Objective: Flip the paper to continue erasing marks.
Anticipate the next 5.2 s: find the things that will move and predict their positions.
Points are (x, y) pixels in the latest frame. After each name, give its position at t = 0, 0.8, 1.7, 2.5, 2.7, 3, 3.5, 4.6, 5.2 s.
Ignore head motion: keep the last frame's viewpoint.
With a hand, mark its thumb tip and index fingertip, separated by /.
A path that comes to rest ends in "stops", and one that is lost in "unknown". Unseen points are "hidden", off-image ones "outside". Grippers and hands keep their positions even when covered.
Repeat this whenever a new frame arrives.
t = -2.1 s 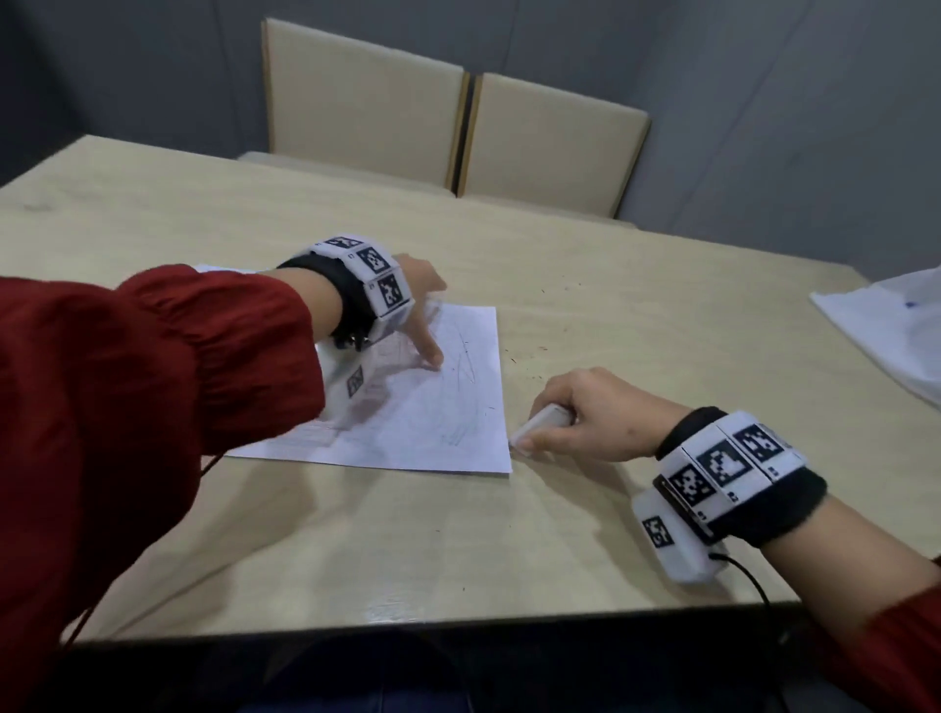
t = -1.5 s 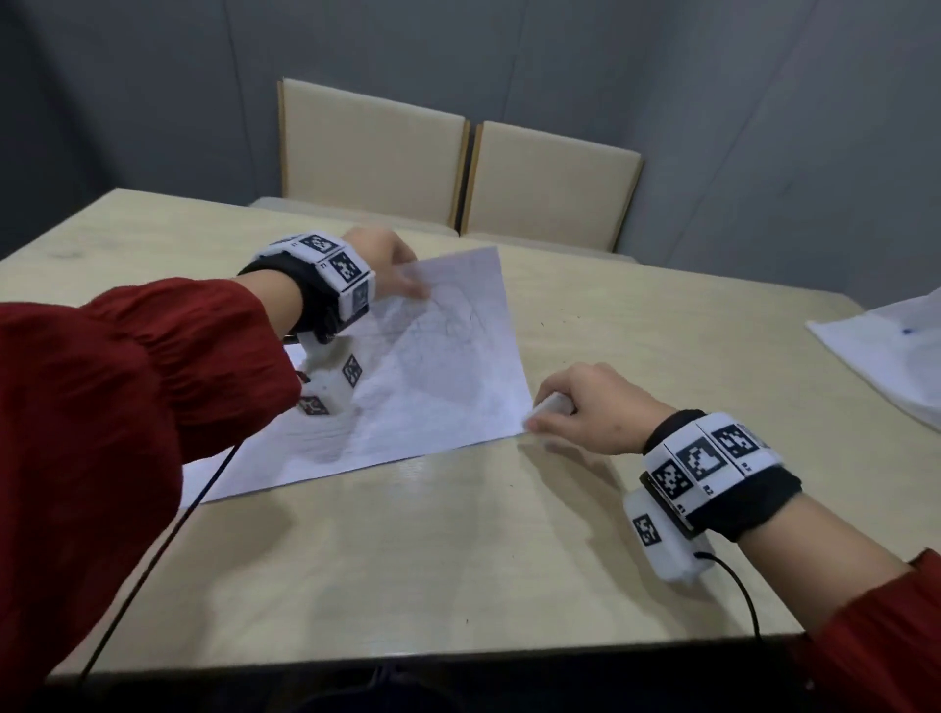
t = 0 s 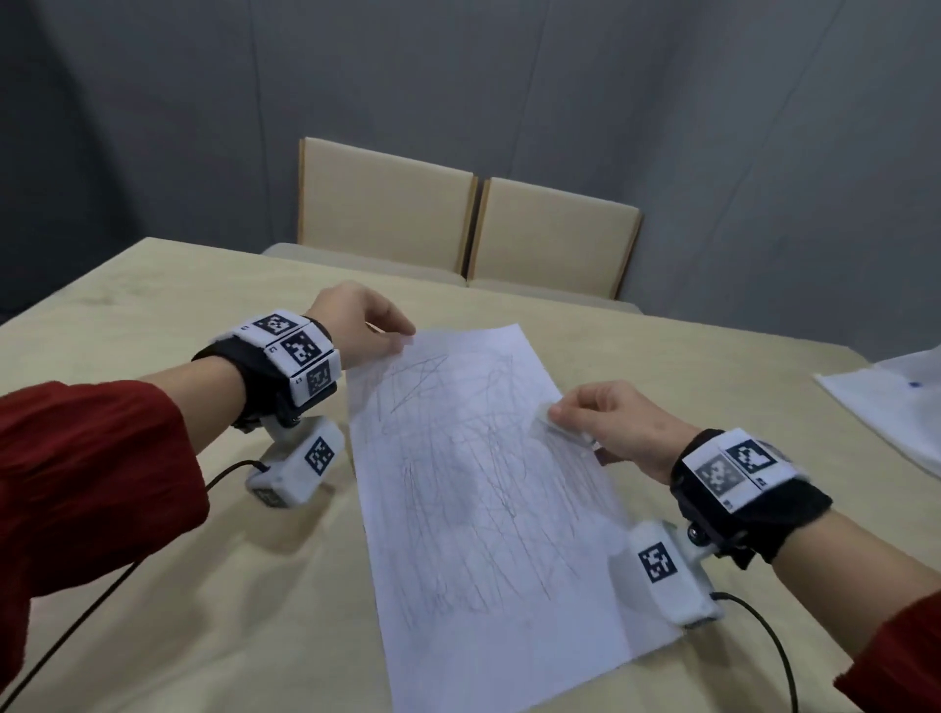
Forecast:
white paper sheet with pencil scribbles: (478, 492) (461, 565) stops
white eraser: (562, 425) (526, 403) (494, 398) (490, 399) (489, 410) (498, 408) (494, 393) (491, 395) (513, 408)
left hand: (402, 341)/(411, 332) (474, 484)/(456, 430) (458, 526)/(446, 447) (460, 523)/(432, 463) (458, 511)/(439, 454) (462, 506)/(440, 453) (487, 488)/(462, 421) (456, 514)/(464, 428) (451, 510)/(472, 418)
right hand: (544, 407)/(550, 426) (516, 396)/(524, 403) (493, 398)/(509, 413) (492, 401)/(482, 397) (499, 412)/(497, 422) (505, 411)/(496, 417) (501, 389)/(489, 399) (487, 394)/(480, 393) (506, 410)/(501, 403)

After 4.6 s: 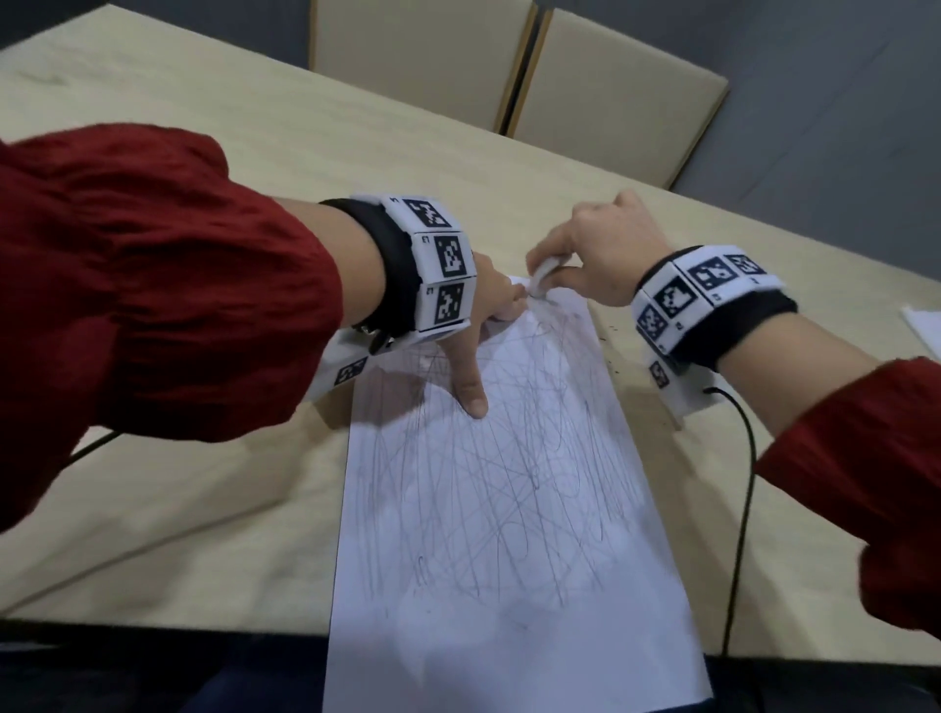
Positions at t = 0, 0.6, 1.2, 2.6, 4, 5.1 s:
white paper sheet with pencil scribbles: (497, 470) (497, 470) (497, 470) (497, 470) (582, 484) (658, 493)
white eraser: (545, 273) (569, 293) (581, 298) (589, 348) (564, 392) (484, 400)
left hand: (491, 405)/(505, 309) (485, 400)/(516, 298) (490, 396)/(512, 304) (495, 395)/(496, 301) (399, 427)/(424, 356) (447, 549)/(476, 358)
right hand: (541, 271)/(531, 270) (561, 294)/(555, 285) (567, 302)/(562, 294) (591, 354)/(575, 348) (577, 392)/(558, 376) (499, 410)/(471, 406)

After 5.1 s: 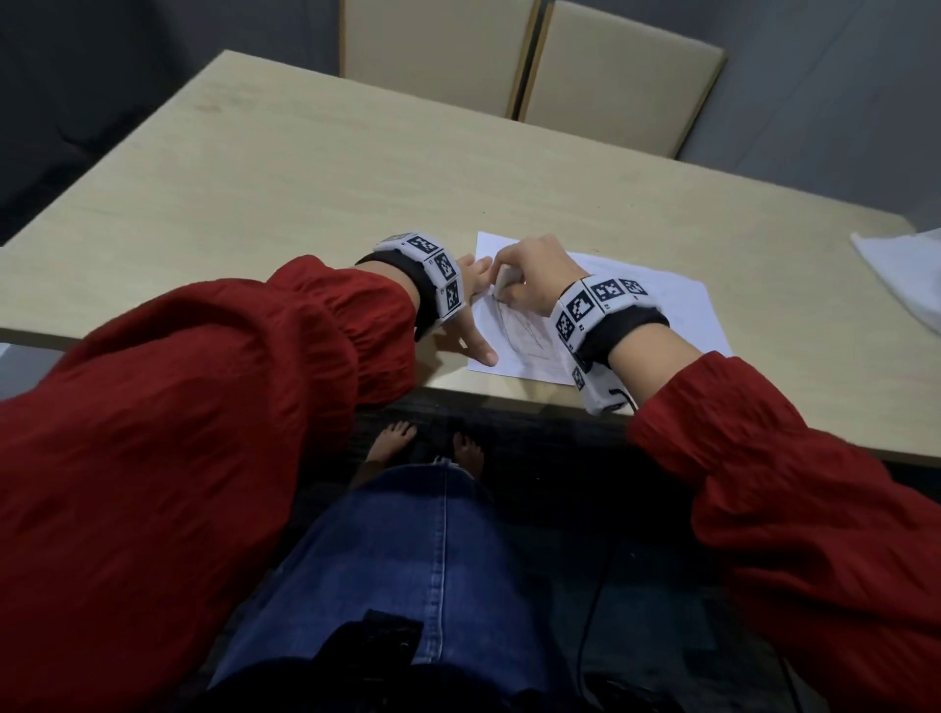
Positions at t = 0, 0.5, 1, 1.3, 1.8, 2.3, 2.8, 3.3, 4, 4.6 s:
white eraser: (504, 282) (503, 283) (514, 313) (508, 300) (514, 321) (514, 310) (502, 295) (510, 303) (512, 314) (502, 285)
right hand: (514, 287)/(497, 288) (510, 292)/(505, 294) (518, 323)/(513, 319) (511, 310)/(505, 311) (515, 325)/(510, 322) (515, 317)/(509, 314) (506, 303)/(499, 304) (512, 316)/(513, 316) (513, 323)/(510, 320) (504, 291)/(497, 292)

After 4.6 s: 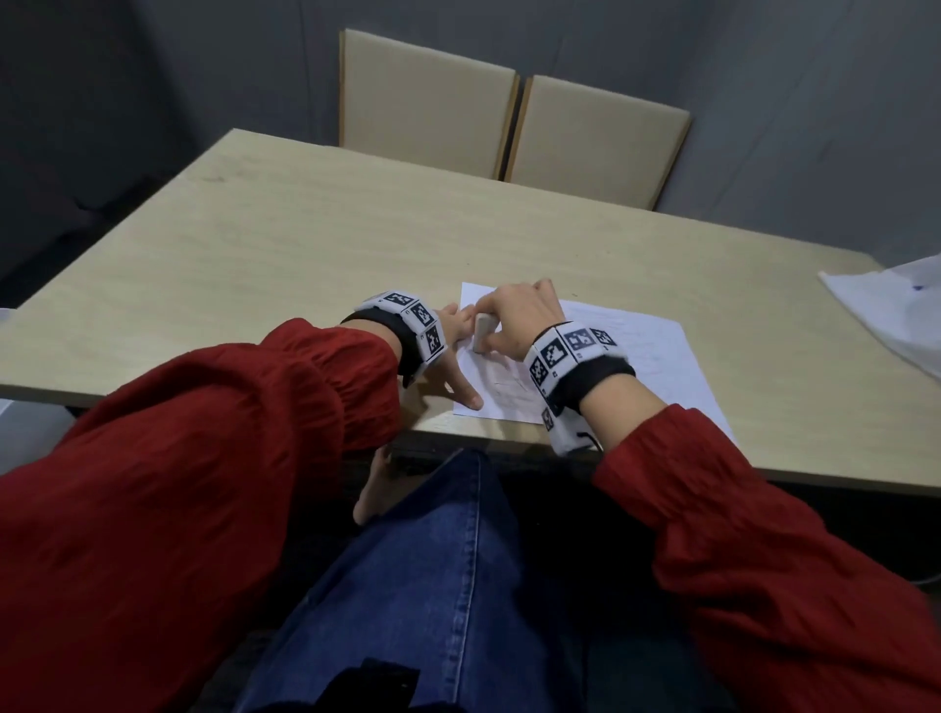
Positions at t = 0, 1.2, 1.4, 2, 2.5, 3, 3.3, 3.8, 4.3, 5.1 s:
white paper sheet with pencil scribbles: (585, 359) (585, 359) (585, 359) (554, 356) (502, 337) (480, 337) stops
white eraser: (484, 331) (495, 349) (495, 353) (559, 370) (498, 381) (511, 371) (517, 371) (500, 386) (496, 395) (537, 377)
left hand: (475, 404)/(485, 315) (474, 401)/(474, 308) (474, 404)/(474, 310) (474, 384)/(431, 356) (476, 416)/(476, 344) stops
right hand: (486, 335)/(479, 337) (495, 363)/(493, 362) (499, 365)/(493, 366) (558, 372)/(556, 364) (491, 377)/(503, 370) (505, 369)/(517, 386) (511, 372)/(518, 386) (490, 384)/(497, 403) (490, 395)/(495, 410) (533, 379)/(538, 390)

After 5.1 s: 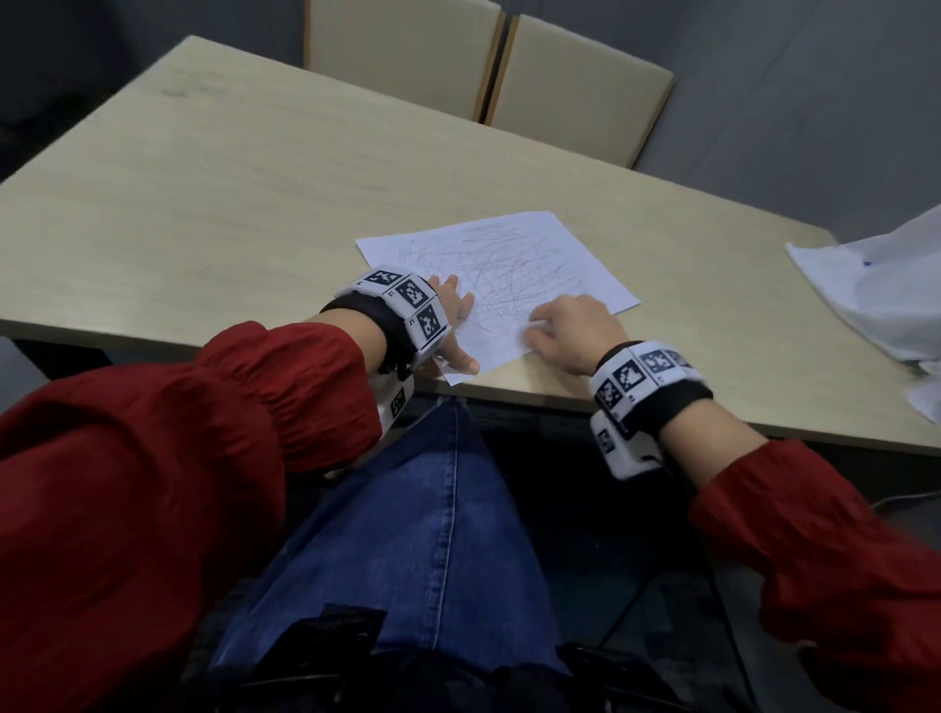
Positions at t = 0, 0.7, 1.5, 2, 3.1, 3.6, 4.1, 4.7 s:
white paper sheet with pencil scribbles: (497, 284) (497, 284) (497, 284) (497, 284) (464, 207) (495, 120) (510, 57) (406, 259)
white eraser: (534, 329) (511, 331) (542, 325) (597, 277) (562, 263) (559, 190) (546, 168) (491, 221)
left hand: (472, 370)/(468, 290) (466, 368)/(465, 290) (467, 369)/(463, 288) (492, 346)/(462, 297) (397, 185)/(386, 179) (403, 168)/(386, 158) (398, 109)/(370, 59) (439, 262)/(398, 249)
right hand: (530, 331)/(533, 342) (497, 335)/(500, 342) (535, 325)/(542, 332) (580, 294)/(601, 300) (548, 277)/(565, 277) (542, 187)/(544, 197) (530, 175)/(534, 170) (474, 234)/(491, 237)

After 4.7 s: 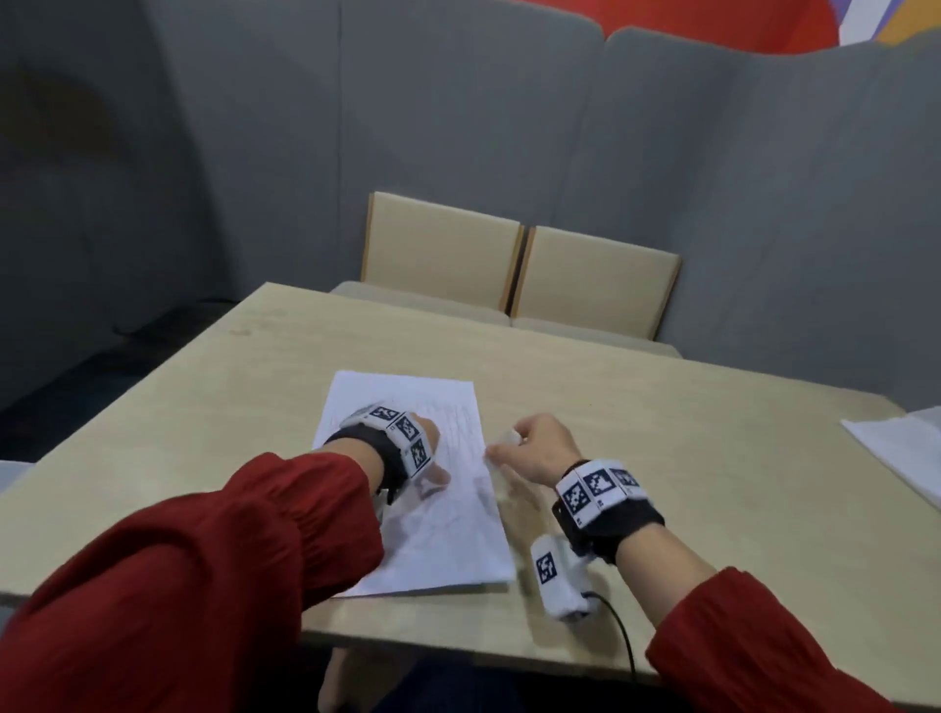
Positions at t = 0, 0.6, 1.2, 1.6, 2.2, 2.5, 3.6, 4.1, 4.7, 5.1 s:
white paper sheet with pencil scribbles: (423, 478) (434, 497) stops
white eraser: (507, 440) (498, 457) (485, 448) (486, 445) (494, 479) (491, 477) (498, 405) (477, 406) (487, 422) (475, 404)
left hand: (457, 479)/(418, 462) (479, 522)/(480, 439) (480, 524)/(480, 433) (482, 525)/(475, 429) (485, 526)/(474, 429) (486, 523)/(475, 425) (483, 484)/(452, 433) (477, 482)/(465, 399) stops
right hand: (491, 453)/(508, 456) (495, 455)/(506, 464) (488, 449)/(481, 452) (485, 447)/(481, 451) (502, 479)/(509, 487) (499, 470)/(507, 477) (502, 408)/(494, 409) (481, 413)/(471, 408) (493, 418)/(482, 425) (485, 400)/(470, 409)

